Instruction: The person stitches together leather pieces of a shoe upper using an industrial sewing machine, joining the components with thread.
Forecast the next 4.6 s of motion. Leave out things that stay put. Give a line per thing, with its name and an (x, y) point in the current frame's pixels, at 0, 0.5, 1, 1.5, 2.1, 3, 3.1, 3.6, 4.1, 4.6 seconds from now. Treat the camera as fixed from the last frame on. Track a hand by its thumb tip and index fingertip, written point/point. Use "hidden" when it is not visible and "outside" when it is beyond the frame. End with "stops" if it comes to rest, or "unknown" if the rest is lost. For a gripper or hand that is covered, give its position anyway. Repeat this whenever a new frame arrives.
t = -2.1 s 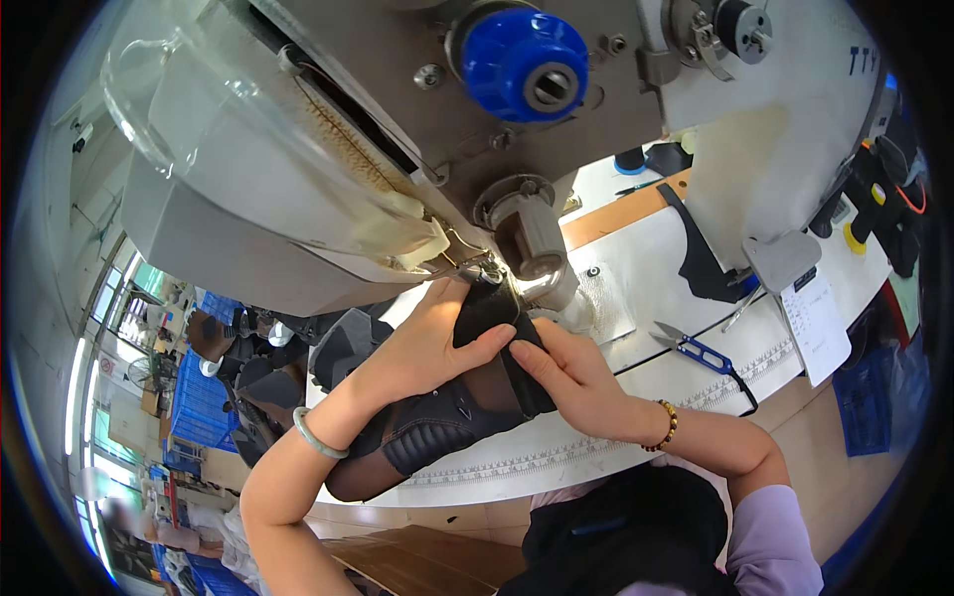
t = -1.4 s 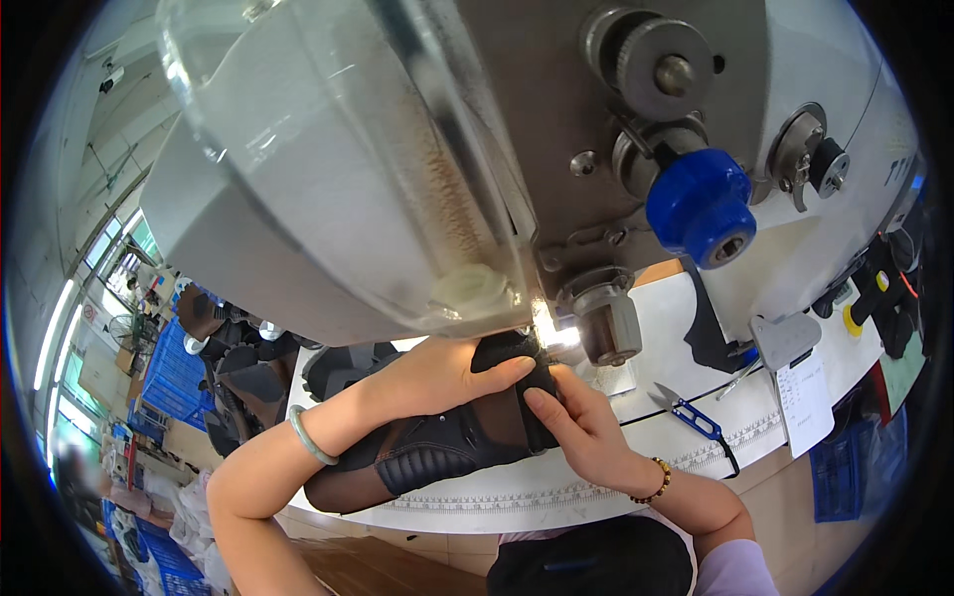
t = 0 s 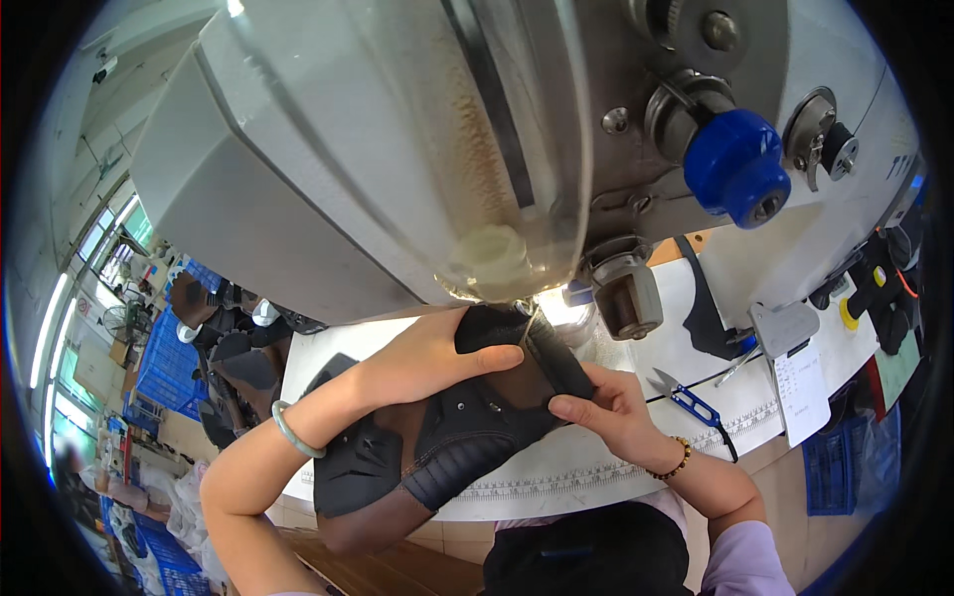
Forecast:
brown and black leather shoe upper: (440, 425) (470, 442) (470, 443) (517, 458) (514, 447) (466, 437) (466, 437) (428, 410) (436, 385) (433, 374)
left hand: (519, 359)/(503, 320) (525, 356)/(478, 312) (522, 362)/(479, 313) (532, 359)/(477, 320) (530, 344)/(488, 313) (493, 352)/(475, 329) (490, 349)/(474, 327) (483, 327)/(480, 293) (357, 433)/(342, 384) (502, 411)/(508, 362)
right hand: (554, 405)/(538, 390) (582, 357)/(556, 355) (583, 384)/(555, 370) (603, 359)/(585, 333) (603, 343)/(586, 321) (589, 350)/(578, 349) (583, 364)/(578, 347) (563, 364)/(553, 353) (572, 382)/(552, 355) (560, 382)/(545, 372)

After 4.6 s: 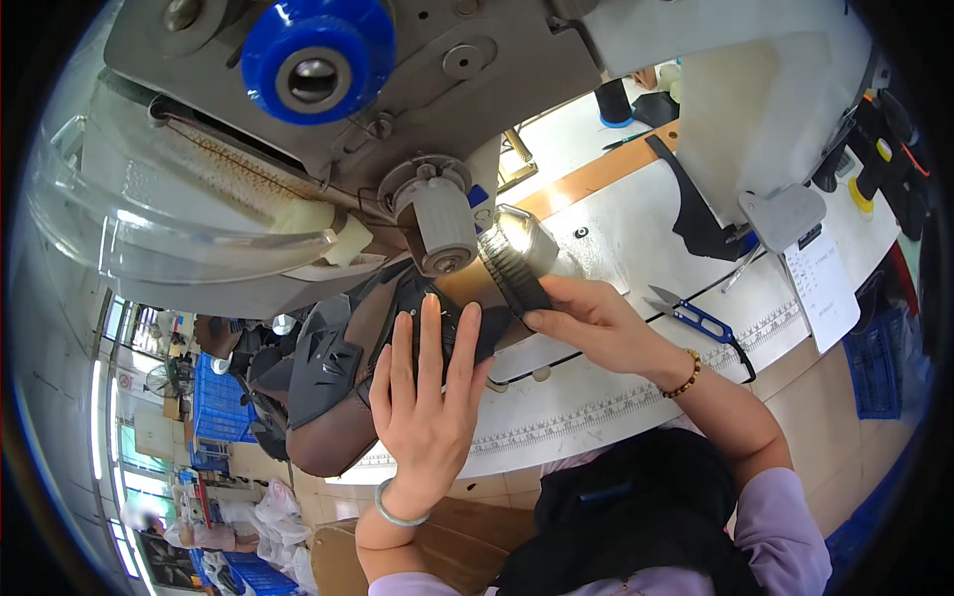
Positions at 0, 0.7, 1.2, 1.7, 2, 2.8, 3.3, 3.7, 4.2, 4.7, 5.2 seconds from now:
brown and black leather shoe upper: (400, 340) (394, 343) (386, 348) (395, 345) (389, 351) (391, 335) (398, 339) (390, 347) (389, 349) (400, 358) (405, 369)
left hand: (482, 361)/(464, 312) (379, 439)/(355, 419) (296, 454)/(286, 421) (324, 427)/(321, 405) (285, 505)/(288, 490) (468, 347)/(440, 305) (484, 343)/(465, 301) (490, 344)/(472, 302) (491, 340)/(468, 296) (505, 340)/(477, 299) (523, 326)/(482, 294)
right hand: (530, 321)/(514, 313) (494, 363)/(478, 346) (492, 357)/(473, 345) (492, 350)/(466, 309) (516, 327)/(499, 303) (525, 318)/(508, 309) (526, 318)/(508, 308) (512, 326)/(487, 308) (514, 325)/(492, 300) (527, 316)/(510, 301) (534, 305)/(518, 296)

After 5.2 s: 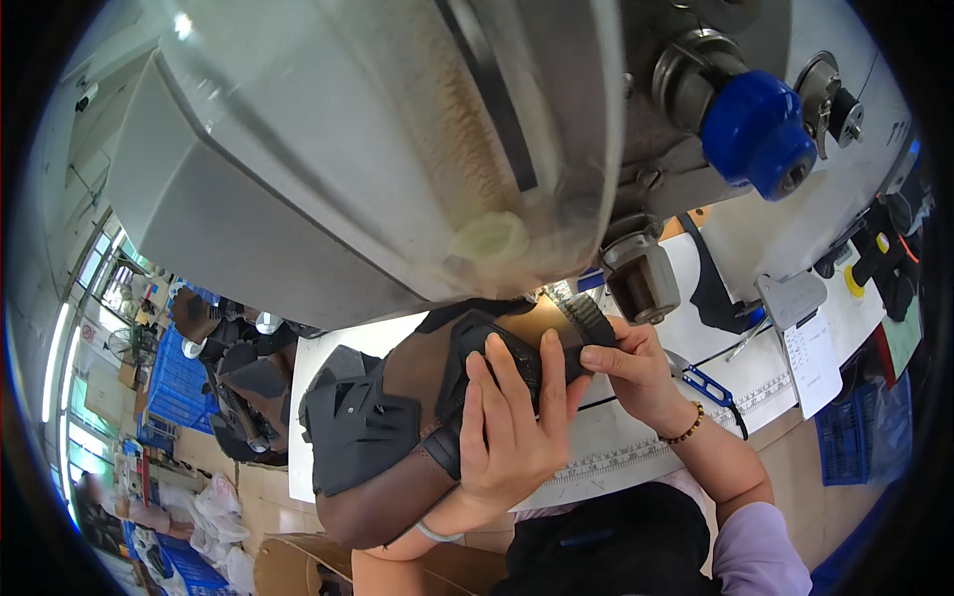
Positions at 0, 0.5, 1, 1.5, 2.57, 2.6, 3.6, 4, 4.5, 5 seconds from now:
brown and black leather shoe upper: (443, 402) (431, 383) (432, 375) (431, 379) (425, 360) (422, 359) (440, 399) (437, 386) (432, 385) (428, 385)
left hand: (572, 374)/(542, 338) (549, 379)/(524, 336) (546, 377)/(529, 357) (543, 383)/(530, 354) (531, 360)/(521, 330) (530, 358)/(520, 328) (502, 375)/(515, 334) (507, 376)/(518, 335) (507, 374)/(517, 337) (507, 360)/(509, 324)
right hand: (585, 356)/(566, 344) (571, 369)/(549, 347) (573, 371)/(545, 345) (566, 374)/(546, 353) (559, 352)/(539, 335) (558, 350)/(538, 333) (555, 382)/(532, 376) (563, 364)/(537, 353) (566, 361)/(541, 353) (559, 353)/(537, 349)

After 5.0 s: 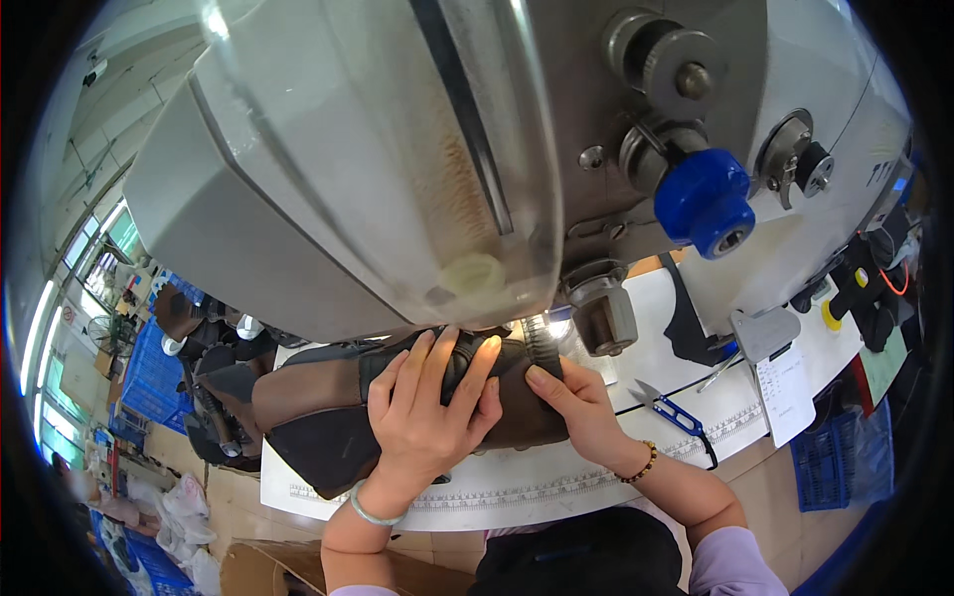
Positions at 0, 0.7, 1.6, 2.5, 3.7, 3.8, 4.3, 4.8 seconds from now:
brown and black leather shoe upper: (405, 399) (411, 414) (421, 415) (443, 416) (431, 412) (433, 409) (431, 416) (424, 412)
left hand: (482, 380)/(486, 346) (490, 395)/(499, 359) (489, 396)/(495, 355) (405, 408)/(368, 371) (399, 382)/(365, 352) (402, 382)/(366, 354) (399, 383)/(366, 358) (397, 370)/(361, 348)
right hand: (532, 376)/(511, 371) (538, 422)/(516, 419) (562, 388)/(542, 369) (539, 390)/(518, 379) stops

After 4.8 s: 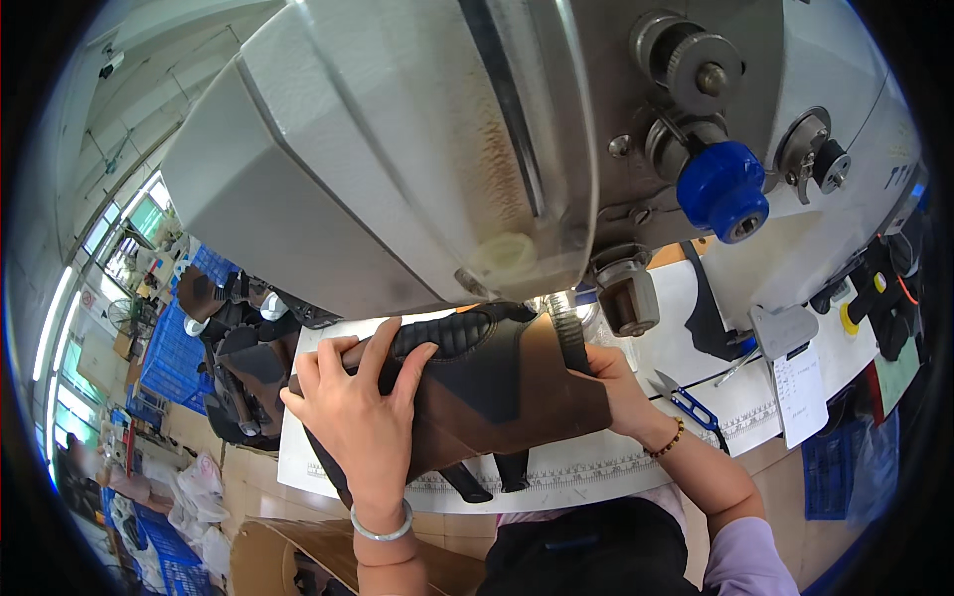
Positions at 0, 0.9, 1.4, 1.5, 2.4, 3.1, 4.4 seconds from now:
left hand: (422, 352)/(388, 329) (423, 371)/(392, 346) (419, 360)/(384, 338) (419, 353)/(386, 332) (415, 339)/(385, 319) (408, 338)/(377, 320) (541, 433)/(550, 373)
right hand: (555, 374)/(535, 365) (571, 358)/(553, 361) (566, 355)/(548, 356) (567, 358)/(550, 359) (567, 368)/(549, 357) (564, 365)/(546, 358) (575, 390)/(556, 365)

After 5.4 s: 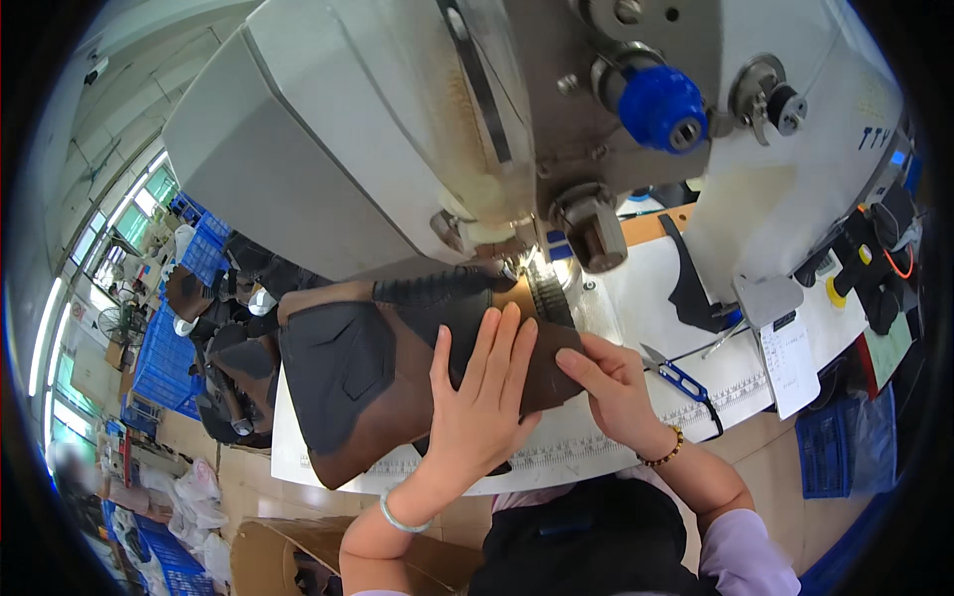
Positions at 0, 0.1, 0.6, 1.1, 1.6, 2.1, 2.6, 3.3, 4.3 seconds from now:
brown and black leather shoe upper: (425, 365) (426, 367) (423, 359) (425, 361) (423, 347) (421, 343) (421, 338) (415, 334) (442, 318)
left hand: (531, 413)/(527, 328) (531, 414)/(526, 333) (533, 404)/(520, 326) (535, 393)/(521, 321) (526, 393)/(533, 330) (534, 392)/(526, 322) (542, 368)/(547, 323) (525, 364)/(541, 327) (480, 360)/(511, 331)
right hand: (566, 358)/(543, 344) (565, 362)/(545, 349) (563, 350)/(541, 340) (564, 335)/(542, 327) (557, 327)/(537, 318) (563, 364)/(546, 334) (545, 373)/(534, 347) (547, 359)/(527, 359) (482, 423)/(484, 409)

